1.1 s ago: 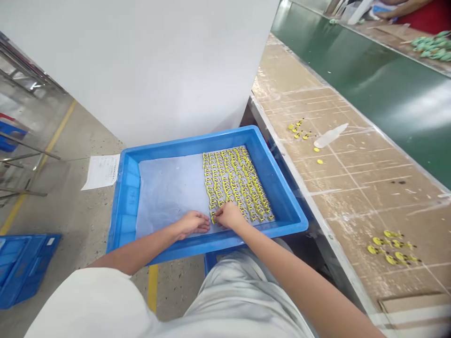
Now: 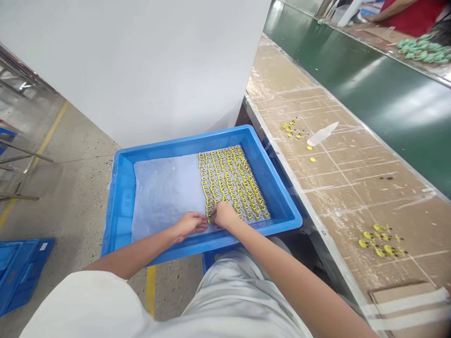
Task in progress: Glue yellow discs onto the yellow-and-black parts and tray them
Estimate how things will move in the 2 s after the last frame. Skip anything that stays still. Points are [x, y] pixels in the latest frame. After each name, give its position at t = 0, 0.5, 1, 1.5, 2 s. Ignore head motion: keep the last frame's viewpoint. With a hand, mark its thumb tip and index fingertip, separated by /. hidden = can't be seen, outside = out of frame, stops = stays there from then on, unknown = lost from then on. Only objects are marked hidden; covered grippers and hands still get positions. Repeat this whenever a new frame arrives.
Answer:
few glued yellow-and-black parts: [386, 251] [386, 251] [386, 251] [391, 245] [344, 231]
left hand: [207, 223]/[208, 220] [207, 223]/[209, 219] [221, 218]/[216, 216] [287, 243]/[276, 238] [210, 208]/[207, 205]
right hand: [210, 219]/[212, 216] [222, 208]/[221, 206] [427, 277]/[448, 272] [408, 248]/[401, 244] [362, 231]/[351, 224]

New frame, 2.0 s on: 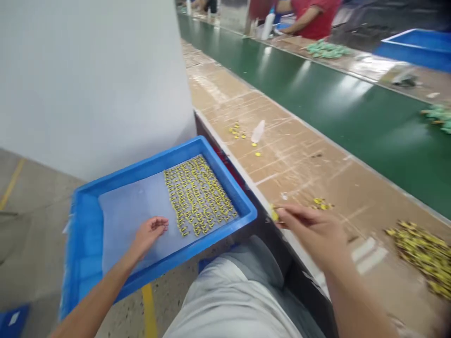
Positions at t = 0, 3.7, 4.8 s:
left hand: [170, 225]/[170, 222] [180, 234]/[177, 233] [186, 216]/[182, 211]
right hand: [278, 212]/[276, 207] [188, 233]/[191, 227] [311, 218]/[357, 210]

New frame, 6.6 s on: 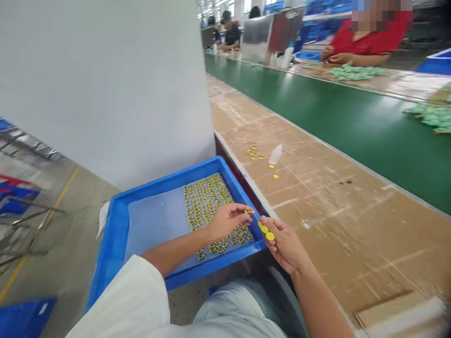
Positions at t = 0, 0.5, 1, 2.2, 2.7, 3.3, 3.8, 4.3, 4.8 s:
bunch of glued yellow-and-black parts: [267, 232] [250, 242] [258, 246] [218, 231] [204, 232] [236, 235] stops
yellow-and-black part with disc: [248, 212] [175, 193] [175, 190] [180, 189] stops
pair of yellow-and-black parts with discs: hidden hidden hidden hidden [183, 225] [173, 194] stops
left hand: [249, 215]/[251, 210] [177, 187]/[176, 187] [177, 189]/[174, 187] [192, 210]/[203, 212] [182, 212]/[186, 212] [175, 190]/[174, 190] [173, 199]/[171, 197] unknown
right hand: [262, 219]/[259, 225] [243, 230]/[244, 233] [252, 232]/[252, 237] [208, 222]/[210, 225] [197, 232]/[195, 222] [228, 231]/[226, 228] stops

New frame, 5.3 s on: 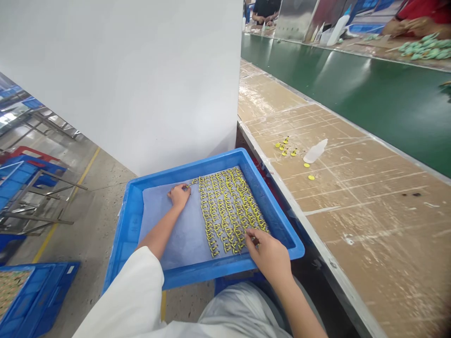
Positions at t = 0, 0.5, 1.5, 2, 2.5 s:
left hand: [189, 187]/[185, 185] [193, 187]/[190, 184] [183, 195]/[182, 191] [190, 191]/[190, 187] [192, 190]/[191, 186]

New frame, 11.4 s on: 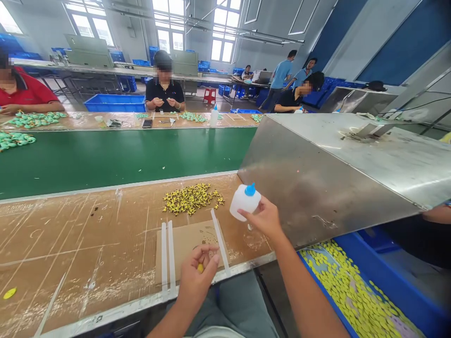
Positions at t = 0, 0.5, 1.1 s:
white glue bottle with blue cap: [245, 202] [262, 293] [259, 257]
left hand: [221, 252]/[219, 249] [276, 313]/[262, 276] [263, 261]/[249, 260]
right hand: [240, 209]/[248, 194] [269, 313]/[253, 259] [284, 280]/[262, 255]

